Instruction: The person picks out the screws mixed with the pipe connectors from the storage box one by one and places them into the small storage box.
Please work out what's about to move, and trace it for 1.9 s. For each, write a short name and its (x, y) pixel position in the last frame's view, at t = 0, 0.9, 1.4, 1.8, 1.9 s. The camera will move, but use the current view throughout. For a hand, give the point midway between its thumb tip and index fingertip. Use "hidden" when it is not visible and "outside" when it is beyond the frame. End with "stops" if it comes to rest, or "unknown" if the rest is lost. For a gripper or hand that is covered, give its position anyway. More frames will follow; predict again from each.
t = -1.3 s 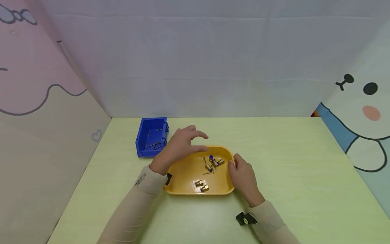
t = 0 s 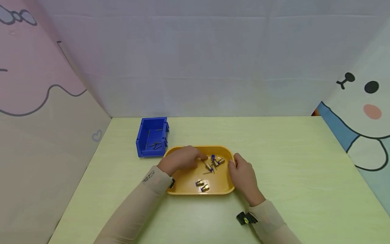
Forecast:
thin metal screw: (204, 162) (202, 164) (204, 163) (198, 152) hidden
left hand: (201, 161) (194, 162) (199, 161) (197, 152) unknown

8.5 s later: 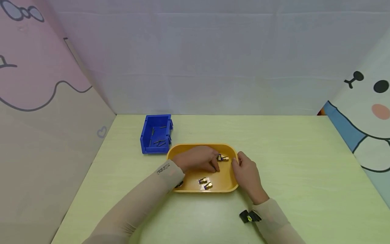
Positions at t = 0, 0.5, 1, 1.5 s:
thin metal screw: hidden (221, 170) (221, 156) hidden
left hand: (217, 172) (220, 171) (220, 154) unknown

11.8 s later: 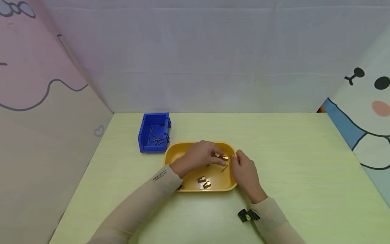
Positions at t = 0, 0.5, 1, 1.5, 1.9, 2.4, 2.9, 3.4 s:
thin metal screw: (224, 168) (224, 168) (224, 168) (224, 168) (224, 168) (226, 168) (226, 159) (207, 134)

